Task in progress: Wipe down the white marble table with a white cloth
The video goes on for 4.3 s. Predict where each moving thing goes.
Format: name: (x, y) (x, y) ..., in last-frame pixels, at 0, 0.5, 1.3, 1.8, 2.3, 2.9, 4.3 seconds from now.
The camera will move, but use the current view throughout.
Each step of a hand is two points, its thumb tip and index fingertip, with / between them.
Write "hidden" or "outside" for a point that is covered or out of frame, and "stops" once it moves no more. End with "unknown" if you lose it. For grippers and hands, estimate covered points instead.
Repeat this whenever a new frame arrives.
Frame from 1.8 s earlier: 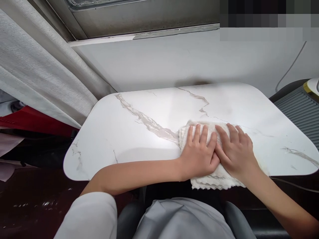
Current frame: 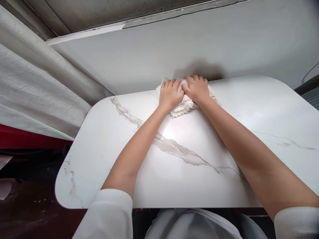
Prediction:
white cloth with scalloped edges: (185, 98) (190, 123) (185, 188) (153, 167) (152, 121) (152, 104) (131, 127)
left hand: (181, 88)/(182, 83) (189, 115)/(187, 103) (186, 187)/(184, 159) (151, 162)/(153, 142) (148, 109)/(150, 101) (149, 94)/(150, 89) (128, 117)/(130, 108)
right hand: (184, 83)/(185, 80) (192, 108)/(191, 99) (186, 177)/(183, 153) (154, 163)/(153, 140) (152, 114)/(154, 101) (152, 96)/(154, 88) (131, 120)/(135, 107)

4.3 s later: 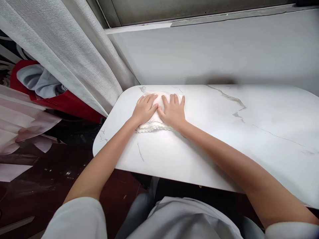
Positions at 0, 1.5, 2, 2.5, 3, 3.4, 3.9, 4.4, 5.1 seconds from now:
white cloth with scalloped edges: (157, 113) (114, 136) (136, 107) (141, 95) (141, 92) (139, 95) (129, 115) (122, 140) (140, 153)
left hand: (156, 103)/(158, 96) (115, 123)/(118, 115) (138, 98)/(140, 92) (143, 86)/(145, 81) (142, 81)/(146, 80) (140, 85)/(143, 81) (128, 104)/(131, 98) (120, 128)/(124, 119) (139, 142)/(139, 130)
right hand: (159, 106)/(163, 96) (115, 130)/(118, 119) (140, 100)/(140, 94) (146, 87)/(146, 84) (146, 84)/(146, 81) (143, 89)/(144, 83) (132, 110)/(133, 101) (123, 138)/(126, 123) (144, 151)/(142, 134)

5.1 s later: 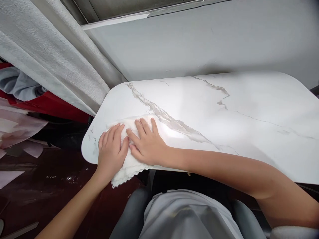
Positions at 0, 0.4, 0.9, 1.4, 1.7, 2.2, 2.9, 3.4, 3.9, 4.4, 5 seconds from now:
white cloth with scalloped edges: (128, 149) (136, 120) (145, 97) (154, 90) (157, 89) (160, 100) (162, 140) (178, 158) (183, 135) (176, 96) (188, 87)
left hand: (125, 138)/(126, 127) (134, 109)/(135, 102) (144, 87)/(146, 82) (152, 81)/(154, 76) (156, 80)/(158, 76) (160, 91)/(161, 84) (160, 130)/(159, 116) (183, 150)/(179, 131) (185, 123)/(186, 110) (177, 84)/(180, 81) (188, 73)/(188, 73)
right hand: (131, 146)/(128, 130) (139, 114)/(137, 104) (147, 89)/(146, 84) (156, 82)/(155, 78) (160, 84)/(159, 78) (162, 96)/(162, 87) (165, 136)/(161, 121) (185, 157)/(177, 136) (188, 129)/(183, 113) (180, 86)/(176, 83) (194, 73)/(188, 73)

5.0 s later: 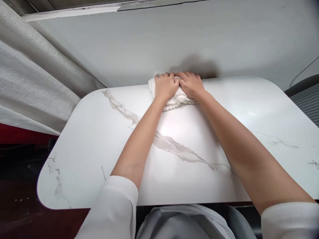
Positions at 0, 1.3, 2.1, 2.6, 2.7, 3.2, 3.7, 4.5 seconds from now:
white cloth with scalloped edges: (175, 93) (203, 139) (257, 184) (236, 133) (233, 123) (223, 96) (231, 91) (266, 105)
left hand: (174, 78)/(174, 78) (205, 129)/(201, 114) (264, 174)/(251, 140) (244, 123)/(238, 107) (237, 113)/(232, 100) (223, 83)/(219, 80) (233, 76)/(227, 75) (272, 93)/(259, 85)
right hand: (181, 79)/(174, 77) (210, 132)/(200, 118) (264, 169)/(248, 145) (251, 122)/(235, 107) (246, 111)/(230, 100) (230, 84)/(221, 81) (239, 77)/(233, 73) (276, 92)/(266, 84)

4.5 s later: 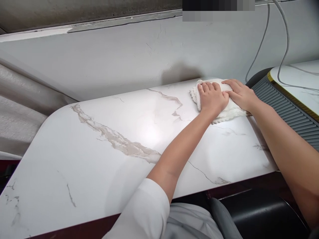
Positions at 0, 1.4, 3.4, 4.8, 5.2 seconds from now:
white cloth with scalloped edges: (222, 102) (240, 168) (183, 96) (175, 131) (177, 164)
left hand: (223, 91)/(214, 85) (251, 165)/(240, 141) (183, 85)/(184, 81) (175, 121)/(173, 109) (182, 158)/(179, 137)
right hand: (226, 90)/(220, 83) (254, 167)/(253, 145) unknown

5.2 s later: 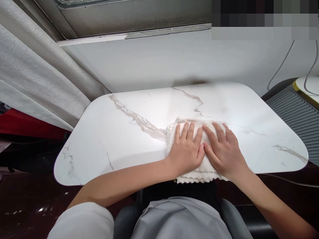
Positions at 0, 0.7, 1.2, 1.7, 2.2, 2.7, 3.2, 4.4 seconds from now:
white cloth with scalloped edges: (197, 151) (169, 157) (166, 123) (166, 103) (164, 98) (154, 97) (146, 103) (109, 173)
left hand: (203, 145)/(201, 128) (169, 149)/(170, 133) (165, 115)/(166, 106) (165, 95)/(167, 90) (162, 89)/(164, 85) (153, 89)/(156, 85) (144, 96)/(147, 91) (105, 170)/(111, 150)
right hand: (205, 143)/(203, 127) (172, 148)/(170, 131) (168, 114)/(167, 104) (168, 94)/(167, 89) (166, 89)/(166, 84) (158, 89)/(159, 85) (148, 95)/(149, 90) (106, 180)/(108, 153)

